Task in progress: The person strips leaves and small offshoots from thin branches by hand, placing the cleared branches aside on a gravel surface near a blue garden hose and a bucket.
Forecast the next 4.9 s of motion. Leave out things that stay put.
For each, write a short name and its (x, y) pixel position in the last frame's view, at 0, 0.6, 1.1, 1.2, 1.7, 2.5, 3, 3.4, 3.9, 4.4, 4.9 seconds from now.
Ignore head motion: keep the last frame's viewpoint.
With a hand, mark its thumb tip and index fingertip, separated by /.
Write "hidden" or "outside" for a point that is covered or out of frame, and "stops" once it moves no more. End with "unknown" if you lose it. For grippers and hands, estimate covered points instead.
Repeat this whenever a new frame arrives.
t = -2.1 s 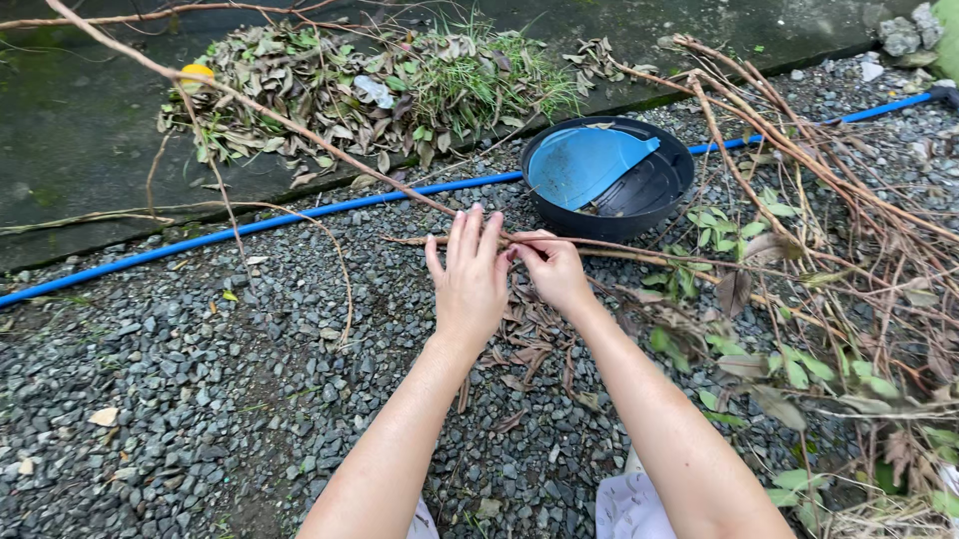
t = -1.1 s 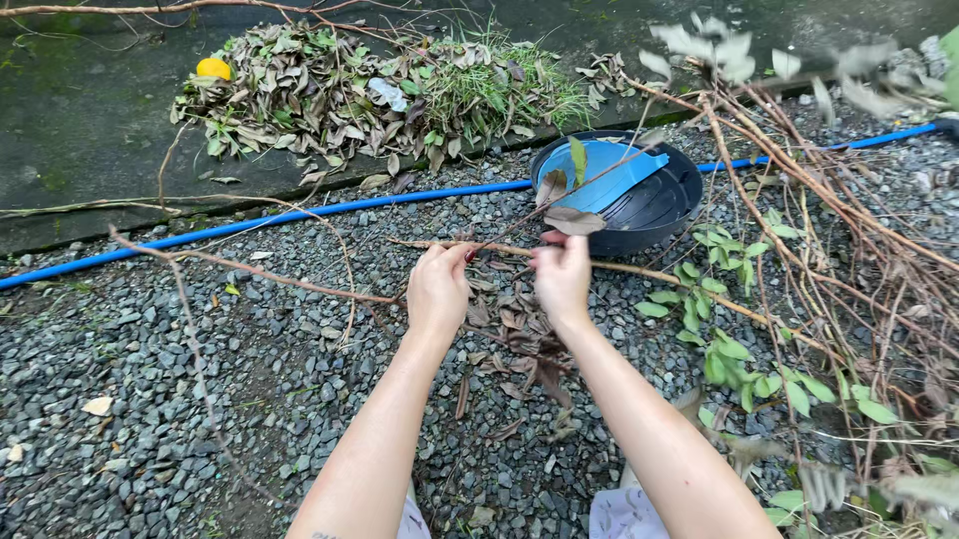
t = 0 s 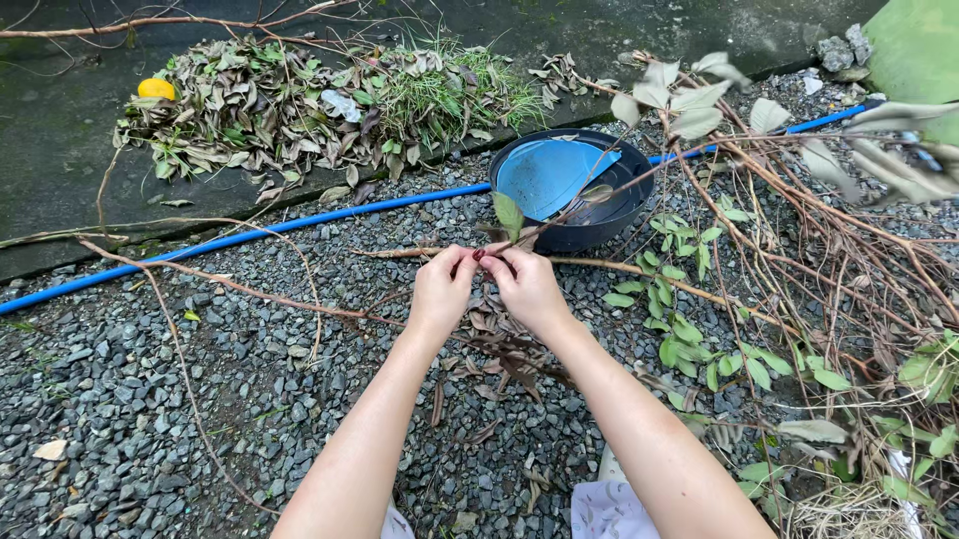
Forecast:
long thin forked branch with withered leaves: (397, 323) (397, 330) (397, 331) (398, 331) (398, 320) (394, 333) (395, 338) (394, 340) (409, 335) (439, 337) (450, 338)
left hand: (473, 256)/(471, 255) (475, 258)/(475, 257) (476, 258)/(478, 258) (476, 257)/(476, 258) (483, 247)/(488, 250) (450, 233)/(449, 238) (453, 244)/(454, 246) (459, 247)/(460, 255) (505, 259)/(498, 246) (545, 259)/(543, 228) (556, 243)/(554, 233)
right hand: (487, 260)/(483, 253) (495, 265)/(490, 264) (499, 266)/(496, 265) (494, 265)/(496, 269) (484, 252)/(467, 266) (496, 234)/(497, 205) (485, 253)/(477, 244) (557, 208)/(566, 180) (555, 219)/(542, 197) (555, 245)/(545, 242) (591, 260)/(569, 258)

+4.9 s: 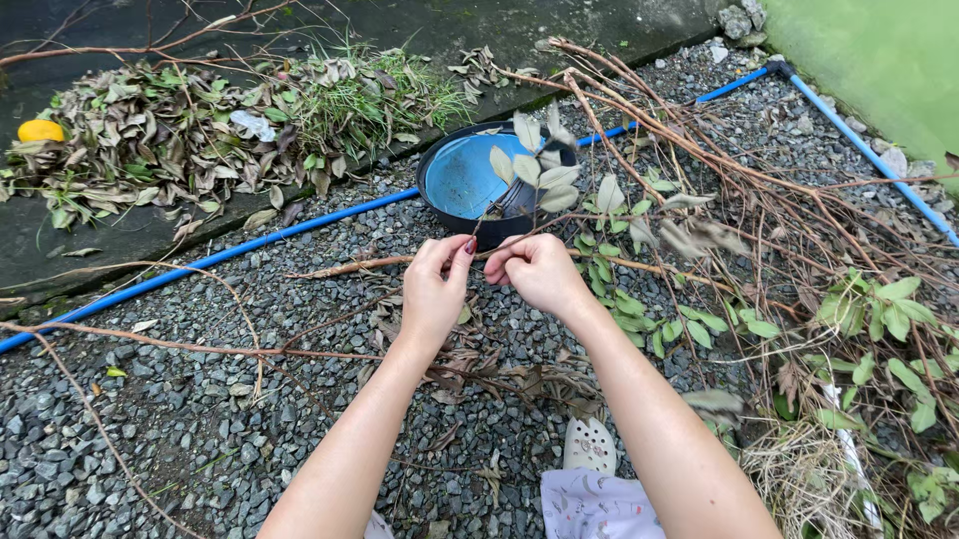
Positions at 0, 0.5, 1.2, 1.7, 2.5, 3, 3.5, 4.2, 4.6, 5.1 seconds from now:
long thin forked branch with withered leaves: (378, 356) (374, 364) (349, 382) (343, 378) (337, 379) (338, 379) (340, 374) (340, 372) stops
left hand: (469, 246)/(468, 236) (457, 251)/(458, 242) (443, 245)/(445, 238) (434, 247)/(437, 249) (417, 239)/(426, 228) (426, 241)/(436, 238) (399, 254)/(393, 217) (440, 255)/(437, 250) (429, 249)/(439, 257) (431, 247)/(443, 262)
right hand: (512, 257)/(490, 258) (529, 211)/(533, 172) (449, 247)/(441, 239) (445, 235)/(452, 216) (448, 233)/(441, 229) (450, 229)/(443, 227) (462, 241)/(446, 236) (450, 240)/(448, 242) (463, 233)/(456, 241) (457, 226)/(448, 238)

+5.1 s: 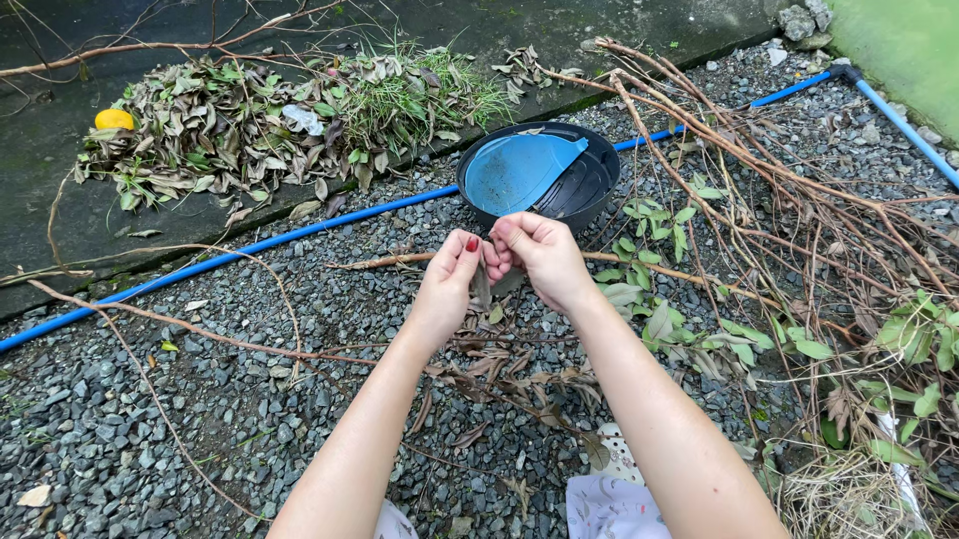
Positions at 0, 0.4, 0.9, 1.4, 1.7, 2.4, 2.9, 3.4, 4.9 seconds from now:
long thin forked branch with withered leaves: (375, 362) (387, 361) (397, 347) (403, 352) (399, 366) (409, 378) (404, 383) (408, 378) (385, 382)
left hand: (476, 243)/(487, 259) (513, 267)/(511, 259) (512, 271)/(512, 263) (510, 261)/(506, 262) (479, 241)/(476, 246) (525, 260)/(523, 247) (520, 262)/(522, 256) (534, 266)/(534, 262) (501, 249)/(512, 261)
right hand: (503, 224)/(493, 235) (515, 208)/(500, 214) (589, 180)/(556, 192) (558, 186)/(575, 153) (586, 203)/(584, 188) (534, 235)/(537, 229) (540, 237)/(532, 184) (536, 224)/(538, 217) (542, 207)/(531, 195)

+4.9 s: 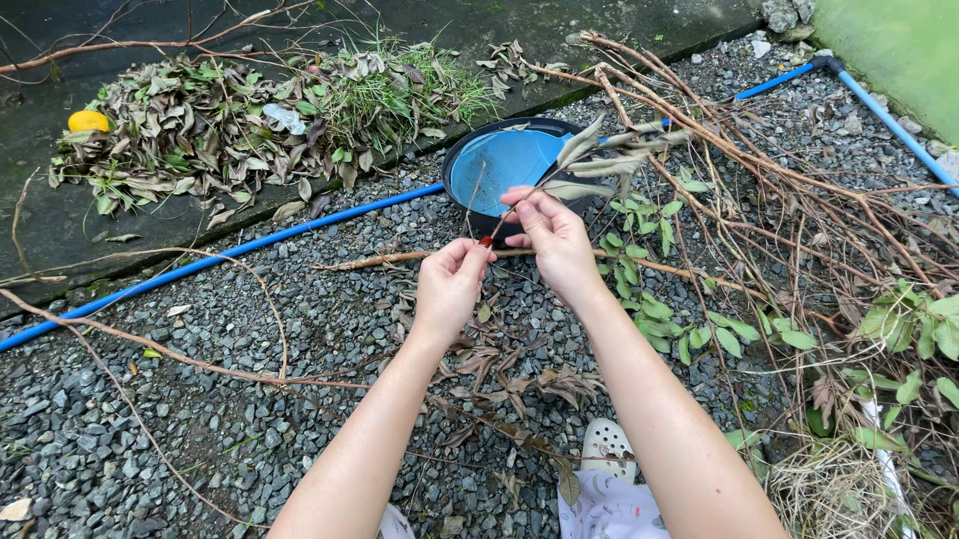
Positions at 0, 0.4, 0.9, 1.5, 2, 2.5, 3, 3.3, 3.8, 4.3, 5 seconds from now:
long thin forked branch with withered leaves: (367, 386) (365, 390) (381, 393) (370, 405) (366, 409) (368, 413) (371, 420) (362, 417) stops
left hand: (483, 249)/(493, 261) (466, 236)/(474, 244) (505, 259)/(495, 231) (474, 248)/(486, 230) (476, 230)/(486, 217) (496, 239)/(509, 229) (498, 246)/(499, 225) (472, 238)/(486, 234) (500, 255)/(516, 263) (501, 240)/(512, 268) (505, 247)/(525, 255)
right hand: (522, 205)/(510, 194) (497, 225)/(495, 219) (544, 203)/(565, 181) (490, 240)/(488, 234) (491, 243)/(487, 225) (497, 227)/(499, 198) (493, 227)/(498, 201) (500, 224)/(496, 219) (514, 217)/(523, 194) (499, 226)/(501, 218) (532, 209)/(526, 207)

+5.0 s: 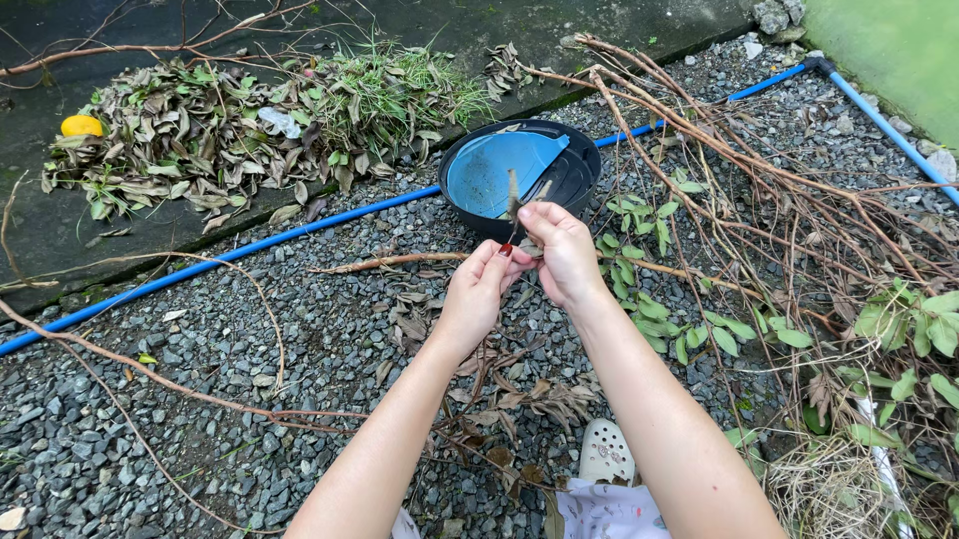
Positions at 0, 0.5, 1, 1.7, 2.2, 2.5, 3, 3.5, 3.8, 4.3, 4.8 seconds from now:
long thin forked branch with withered leaves: (364, 416) (364, 416) (363, 414) (356, 416) (359, 412) (355, 414) (354, 416) (362, 411) (358, 414) (359, 409) (339, 398)
left hand: (503, 249)/(523, 257) (489, 249)/(498, 231) (487, 248)/(504, 244) (475, 240)/(481, 253) (486, 251)/(503, 241) (483, 244)/(502, 246) (473, 245)/(487, 253) (499, 253)/(508, 269) (476, 245)/(490, 252) (446, 232)/(458, 222) (395, 227)/(405, 219)
right hand: (530, 211)/(524, 210) (538, 220)/(534, 203) (536, 202)/(530, 208) (539, 204)/(532, 205) (542, 187)/(531, 204) (525, 201)/(523, 217) (531, 200)/(523, 216) (525, 202)/(518, 210) (479, 231)/(483, 229) (484, 229)/(477, 234) (495, 241)/(500, 223)

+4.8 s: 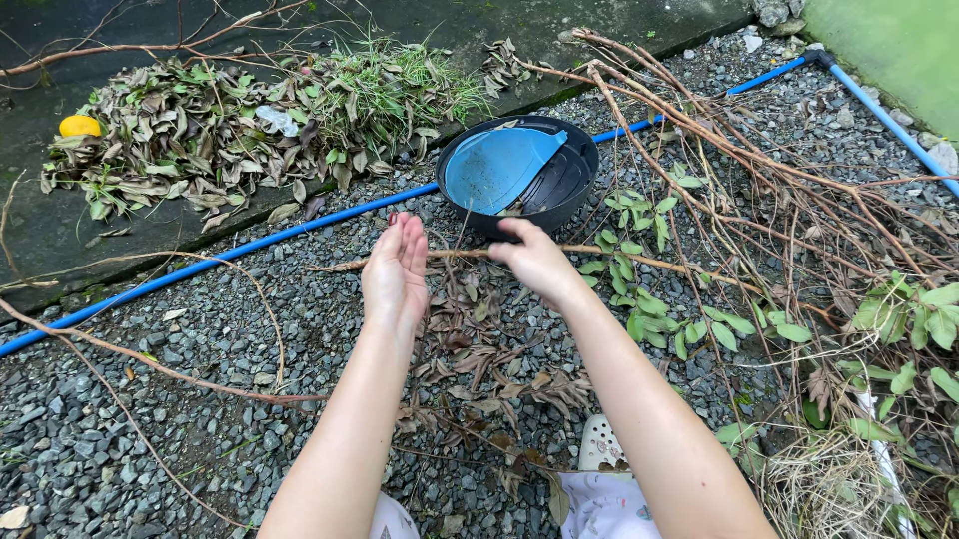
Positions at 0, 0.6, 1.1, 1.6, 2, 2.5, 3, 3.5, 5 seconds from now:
long thin forked branch with withered leaves: (337, 397) (357, 327) (334, 324) (336, 314) (353, 280) (353, 267) (366, 270) (388, 283) (378, 260)
left hand: (392, 225)/(402, 217) (443, 235)/(452, 224) (389, 272)/(387, 264) (383, 243)/(379, 231) (391, 193)/(386, 183) (402, 228)/(382, 200) (431, 276)/(430, 270) (444, 288)/(447, 285) (390, 255)/(391, 259)
right hand: (492, 239)/(497, 220) (506, 206)/(496, 211) (536, 177)/(520, 173) (458, 285)/(454, 269) (462, 311)/(467, 289) (456, 271)/(453, 256) (476, 268)/(472, 259) (463, 288)/(456, 276) (487, 233)/(468, 226)

